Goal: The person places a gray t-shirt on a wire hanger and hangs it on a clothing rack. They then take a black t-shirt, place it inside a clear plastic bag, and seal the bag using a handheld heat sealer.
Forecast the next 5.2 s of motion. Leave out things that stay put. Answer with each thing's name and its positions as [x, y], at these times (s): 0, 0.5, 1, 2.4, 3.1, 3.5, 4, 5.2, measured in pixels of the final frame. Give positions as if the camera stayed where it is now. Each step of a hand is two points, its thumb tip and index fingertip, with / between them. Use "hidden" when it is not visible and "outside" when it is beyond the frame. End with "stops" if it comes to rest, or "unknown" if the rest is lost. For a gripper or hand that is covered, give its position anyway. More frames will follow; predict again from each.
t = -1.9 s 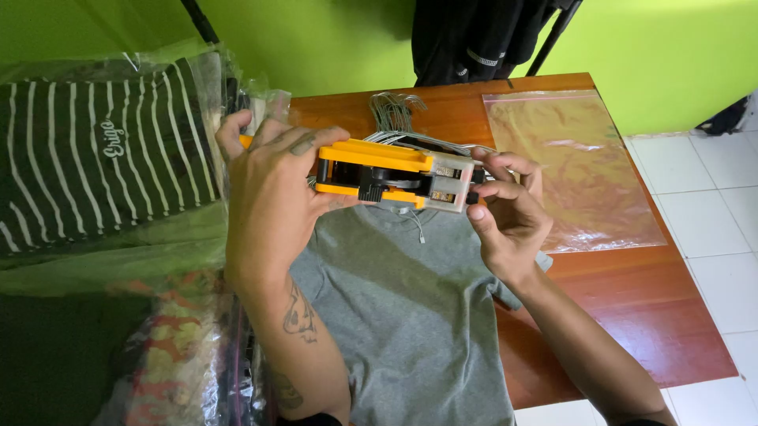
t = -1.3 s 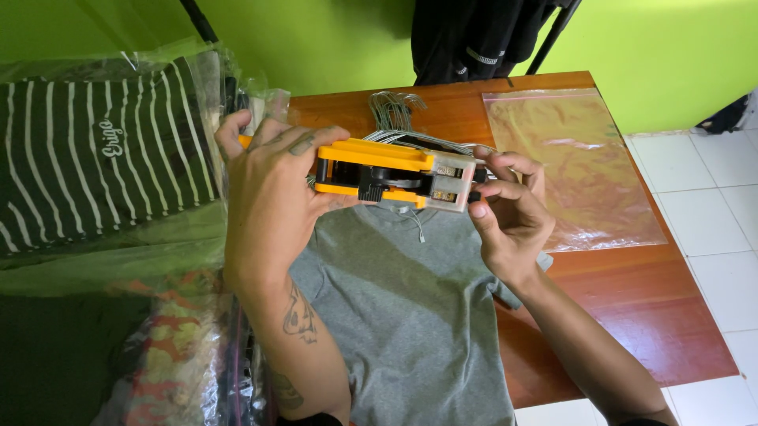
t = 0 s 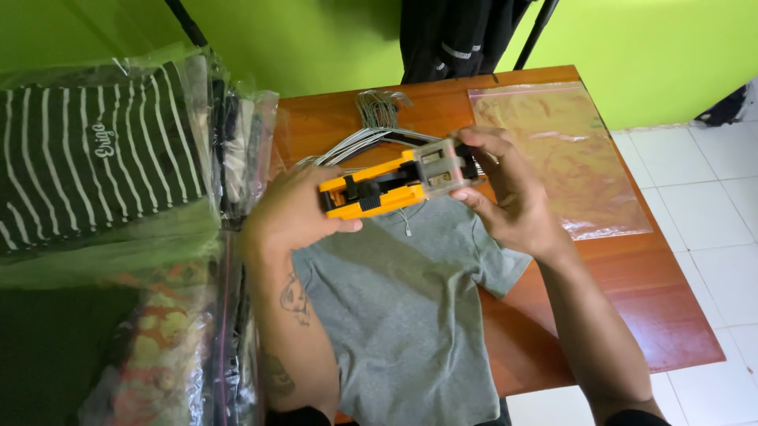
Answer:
yellow price label gun: [388, 185] [409, 195] [373, 223] [373, 230] [402, 231] [530, 235] [633, 273] [634, 286]
left hand: [356, 231]/[351, 179] [386, 244]/[371, 232] [367, 267]/[352, 266] [369, 269]/[355, 268] [350, 266]/[340, 242] [490, 263]/[483, 198] [598, 290]/[607, 225] [584, 286]/[557, 265]
right hand: [454, 195]/[465, 137] [472, 191]/[466, 171] [413, 202]/[426, 185] [413, 195]/[407, 196] [443, 220]/[430, 151] [571, 211]/[566, 170] [650, 249]/[673, 205] [631, 248]/[630, 215]

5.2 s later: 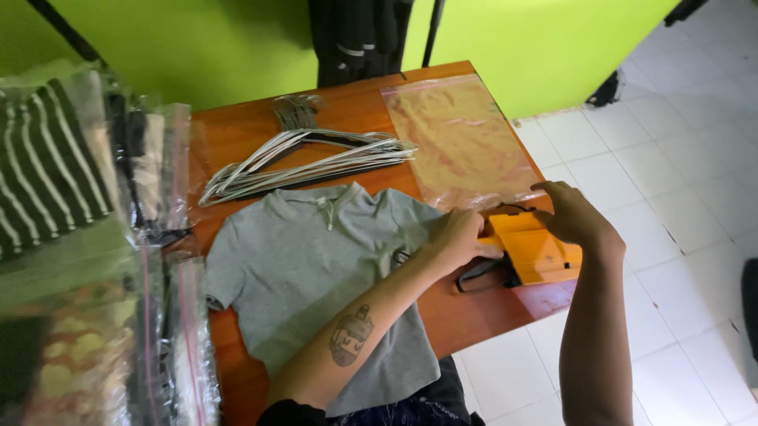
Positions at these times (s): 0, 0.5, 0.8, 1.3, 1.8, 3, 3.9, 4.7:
yellow price label gun: [535, 248] [505, 248] stops
wire hanger: hidden hidden hidden hidden hidden [292, 119] [256, 112] [239, 121]
left hand: [500, 256]/[475, 241] [321, 176]/[324, 174] [261, 160]/[266, 156] [260, 152]/[258, 148] [292, 129]/[290, 124] [287, 112]/[278, 114] [245, 68]/[242, 86] [241, 75]/[235, 93]
right hand: [537, 216]/[533, 187] [402, 186]/[397, 165] [361, 142]/[358, 136] [340, 129]/[339, 126] [339, 130]/[341, 128] [336, 122]/[342, 118] [359, 194]/[364, 183] [359, 190]/[360, 181]

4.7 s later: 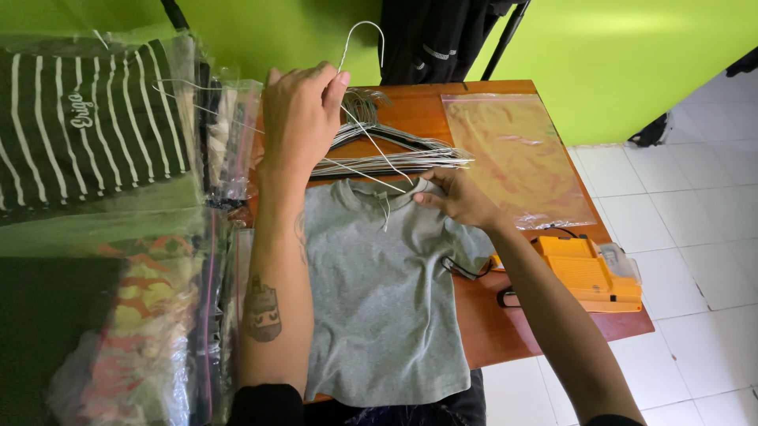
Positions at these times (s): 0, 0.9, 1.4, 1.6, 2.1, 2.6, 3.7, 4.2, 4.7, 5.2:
gray t-shirt: [381, 288] [396, 280] [404, 269] [405, 268] [430, 265] [432, 261] [421, 242] [422, 232] [418, 236] [419, 239]
wire hanger: [332, 116] [403, 149] [442, 139] [450, 141] [491, 145] [499, 140] [502, 156] [497, 150] [493, 163] [493, 157]
left hand: [345, 73]/[332, 89] [425, 121]/[416, 115] [258, 117]/[270, 112] [382, 146]/[392, 141] [424, 162]/[439, 165] [444, 180]/[452, 204] [405, 163]/[398, 135] [366, 133]/[364, 141] [385, 148]/[384, 140] [423, 160]/[408, 156]
right hand: [417, 199]/[417, 190] [411, 159]/[413, 155] [463, 131]/[450, 125] [475, 134]/[459, 136] [534, 138]/[515, 143] [541, 130]/[522, 136] [548, 151]/[538, 144] [534, 120]/[546, 143] [510, 140]/[529, 154] [494, 138]/[514, 139]

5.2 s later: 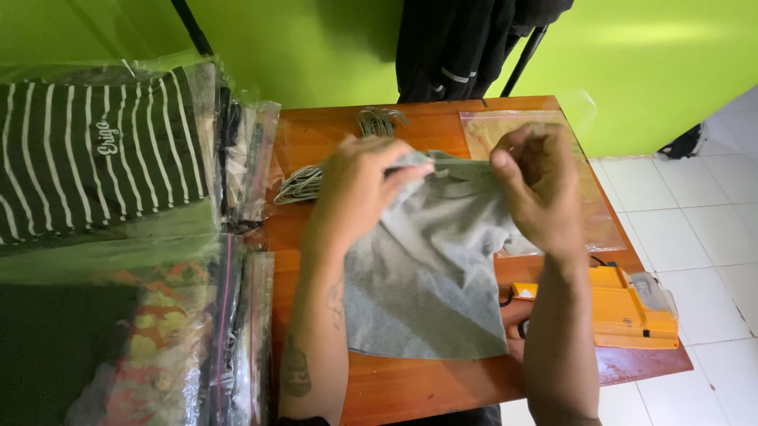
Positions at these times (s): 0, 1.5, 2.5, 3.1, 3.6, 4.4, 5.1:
gray t-shirt: [426, 254] [438, 244] [436, 247] [426, 236] [412, 240] [418, 253] [414, 258]
wire hanger: [503, 168] [480, 140] [484, 134] [453, 121] [434, 132] [417, 145] [411, 147]
left hand: [432, 172]/[417, 168] [347, 174]/[331, 123] [359, 169]/[356, 153] [328, 157]/[331, 147] [327, 169]/[324, 152] [365, 146]/[364, 145] [366, 147]/[362, 144]
right hand: [504, 149]/[525, 150] [548, 153]/[550, 152] [550, 145]/[553, 147] [552, 160]/[556, 155] [517, 159]/[520, 156] [486, 176]/[486, 154] [480, 162]/[476, 156]

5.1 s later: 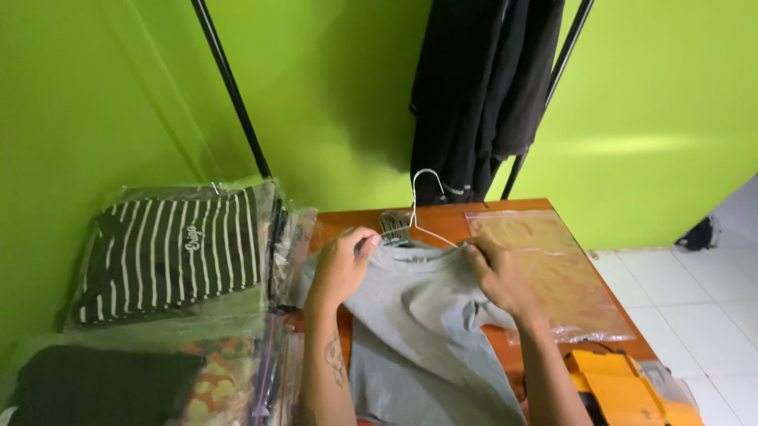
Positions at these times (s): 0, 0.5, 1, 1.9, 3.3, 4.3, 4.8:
gray t-shirt: [420, 331] [417, 332] [419, 332] [413, 332] [407, 327] stops
right hand: [472, 247]/[469, 242] [461, 248]/[465, 248] [466, 241]/[464, 241] [444, 264]/[447, 252] [465, 262]/[471, 251] [465, 268]/[469, 255] [464, 266]/[471, 264]

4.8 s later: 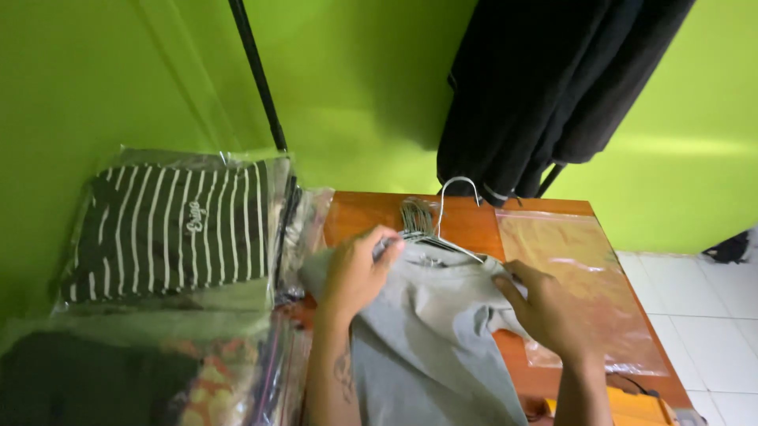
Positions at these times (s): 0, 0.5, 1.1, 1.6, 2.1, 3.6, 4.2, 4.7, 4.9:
gray t-shirt: [426, 337] [429, 288] [446, 251] [476, 117] [510, 68] [446, 111] [389, 89] outside outside
wire hanger: [436, 244] [436, 242] [445, 199] [480, 77] outside [440, 7] outside outside outside
left hand: [401, 243]/[395, 239] [402, 224]/[396, 223] [412, 183]/[405, 191] [421, 59]/[412, 72] outside outside/[320, 39] [305, 10]/[282, 61] outside outside
right hand: [497, 282]/[504, 278] [495, 276]/[498, 265] [509, 238]/[509, 233] [571, 124]/[570, 120] outside [622, 121]/[590, 127] [513, 10]/outside outside outside

